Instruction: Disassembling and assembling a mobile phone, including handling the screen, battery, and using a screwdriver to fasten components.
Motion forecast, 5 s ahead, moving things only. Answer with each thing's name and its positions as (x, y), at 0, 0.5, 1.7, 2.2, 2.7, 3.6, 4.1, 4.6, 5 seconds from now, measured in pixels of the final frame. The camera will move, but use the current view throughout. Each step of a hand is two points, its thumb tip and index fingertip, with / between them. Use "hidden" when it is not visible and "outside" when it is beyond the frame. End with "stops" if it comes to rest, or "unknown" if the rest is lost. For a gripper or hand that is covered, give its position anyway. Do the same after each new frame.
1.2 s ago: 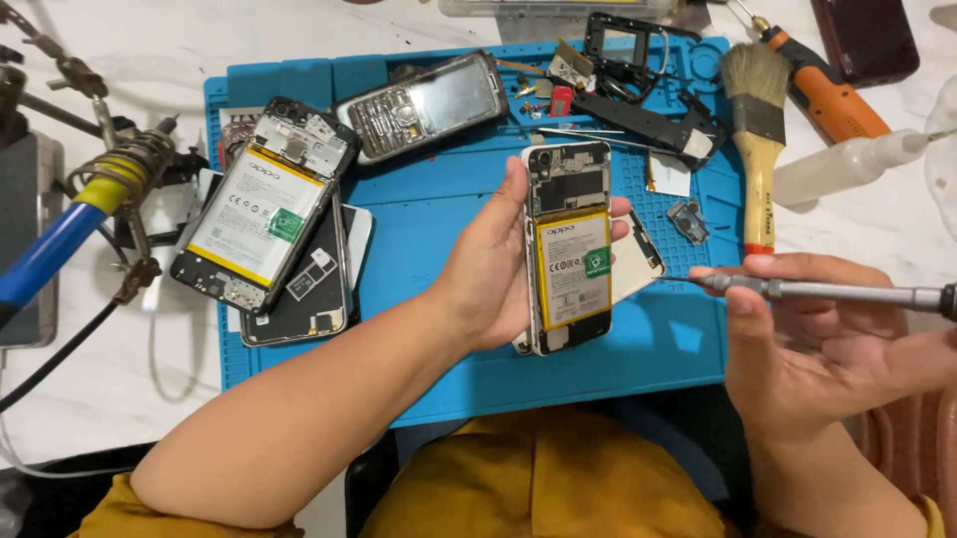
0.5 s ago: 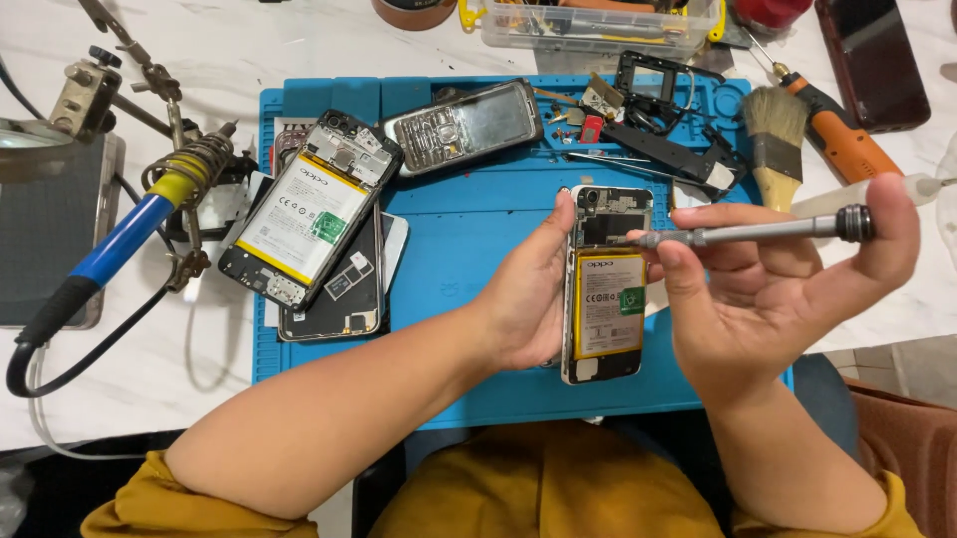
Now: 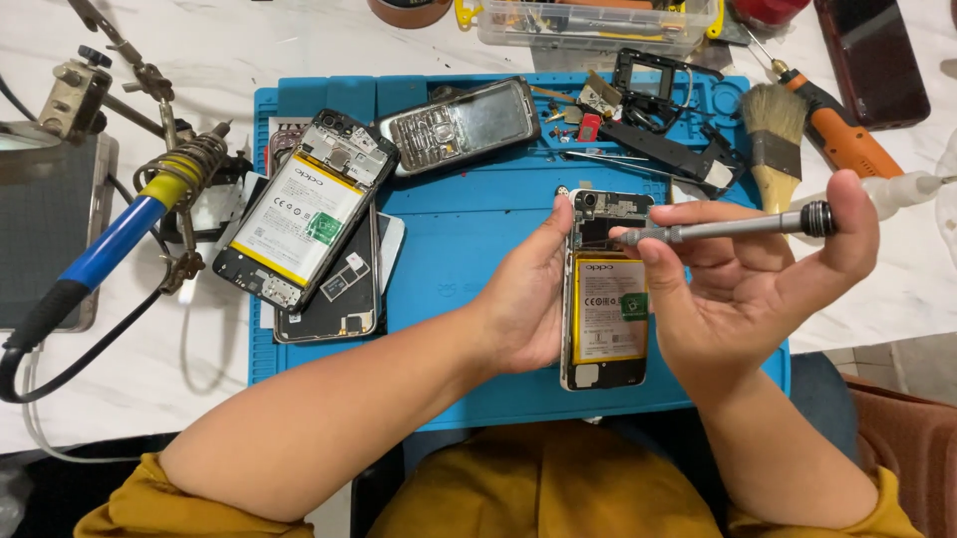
silver precision screwdriver: (718, 229) (710, 230) (710, 236) (711, 235) (719, 234) (724, 196) (716, 211) stops
left hand: (563, 195)/(648, 236) (563, 196)/(647, 236) (562, 194)/(643, 237) (564, 194)/(646, 238) (564, 194)/(650, 237) (584, 201)/(605, 177) (581, 196)/(593, 169) stops
right hand: (653, 235)/(827, 191) (648, 239)/(814, 193) (643, 244)/(815, 202) (643, 244)/(814, 202) (653, 241)/(826, 200) (667, 216)/(813, 149) (657, 228)/(800, 163) stops

